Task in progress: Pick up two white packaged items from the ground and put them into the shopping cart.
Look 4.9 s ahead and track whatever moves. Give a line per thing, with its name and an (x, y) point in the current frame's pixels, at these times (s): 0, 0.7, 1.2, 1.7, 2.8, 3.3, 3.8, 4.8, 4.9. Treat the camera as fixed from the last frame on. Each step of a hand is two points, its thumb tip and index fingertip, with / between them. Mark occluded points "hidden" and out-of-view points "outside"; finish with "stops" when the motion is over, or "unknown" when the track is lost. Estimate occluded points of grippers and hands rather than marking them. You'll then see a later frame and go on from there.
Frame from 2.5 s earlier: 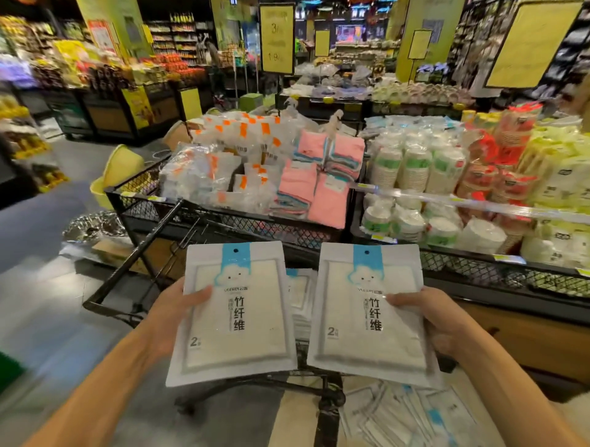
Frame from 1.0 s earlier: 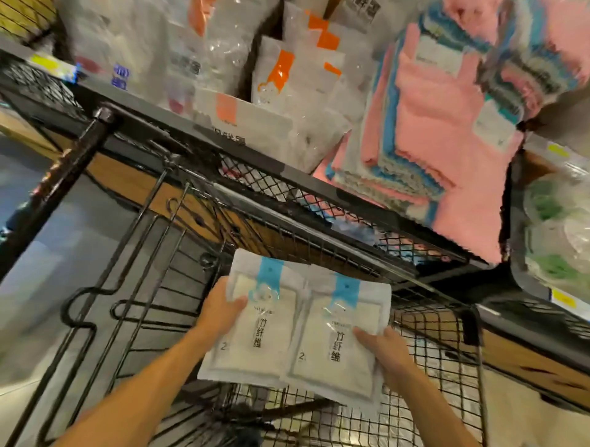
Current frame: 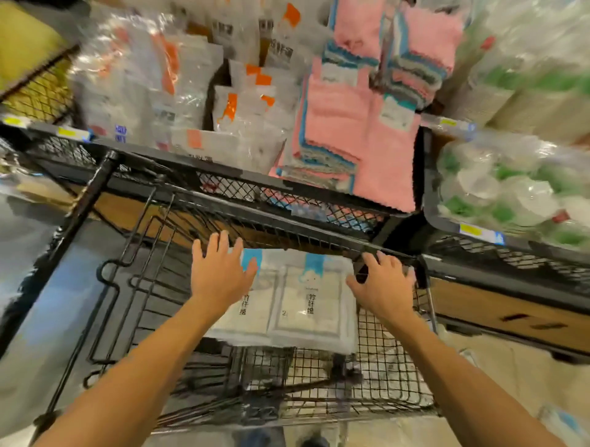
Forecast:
left hand: (253, 257)/(238, 235) (506, 271)/(468, 221) outside outside outside outside outside outside outside
right hand: (347, 271)/(364, 252) outside outside unknown

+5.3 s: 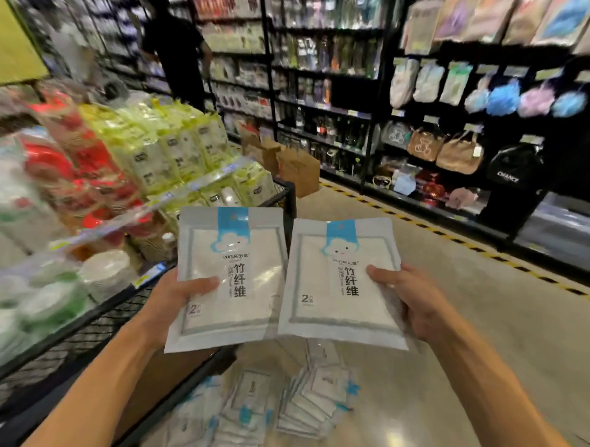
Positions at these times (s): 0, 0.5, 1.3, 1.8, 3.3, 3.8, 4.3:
white cloth packet with blue tab: (230, 278) outside hidden hidden outside outside outside
white cloth packet with blue tab: (343, 281) (231, 385) hidden hidden outside outside outside
left hand: (223, 293)/(224, 269) outside unknown
right hand: (365, 274)/(364, 270) (253, 372)/(251, 353) unknown

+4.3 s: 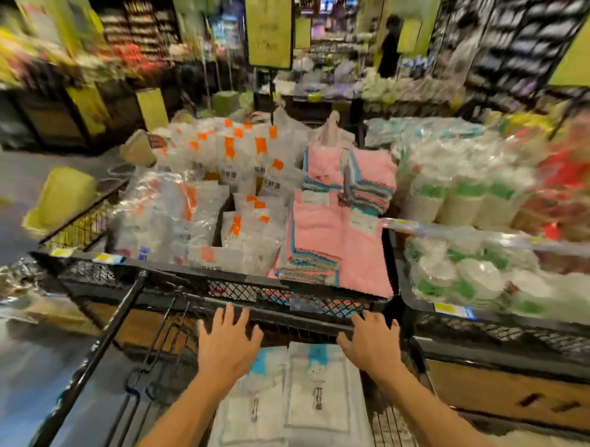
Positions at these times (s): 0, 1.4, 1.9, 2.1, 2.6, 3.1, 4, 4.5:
left hand: (257, 323)/(245, 302) outside outside outside outside outside outside outside

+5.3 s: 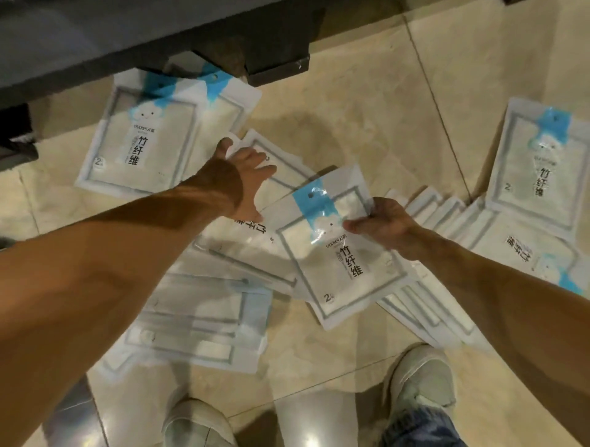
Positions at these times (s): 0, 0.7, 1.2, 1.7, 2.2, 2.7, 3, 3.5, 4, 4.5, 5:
white cloth packet with blue tab: (339, 245) (323, 221) hidden hidden hidden hidden hidden hidden hidden hidden hidden
white cloth packet with blue tab: (258, 214) (182, 245) hidden hidden hidden hidden hidden hidden hidden hidden hidden
left hand: (264, 215)/(272, 157) (168, 263)/(163, 242) unknown
right hand: (344, 226)/(348, 220) (344, 202)/(338, 197) unknown

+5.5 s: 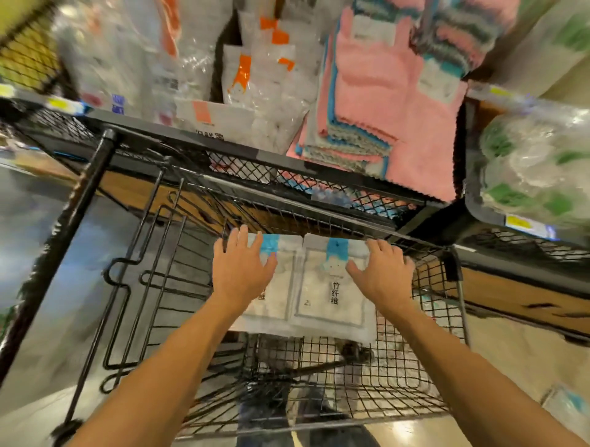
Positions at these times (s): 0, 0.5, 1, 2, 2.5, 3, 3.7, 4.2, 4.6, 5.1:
white cloth packet with blue tab: (570, 415) (570, 415) (570, 415) (570, 415) (570, 415) (570, 415) (571, 417) (556, 405) (561, 411) outside
left hand: (273, 250)/(257, 228) (361, 227)/(332, 180) outside/(548, 411) outside outside outside (559, 416)/(540, 386) (540, 394)/(540, 383) (547, 396)/(550, 396) outside
right hand: (349, 258)/(367, 241) (498, 267)/(535, 227) outside outside outside outside (549, 442)/outside outside outside outside

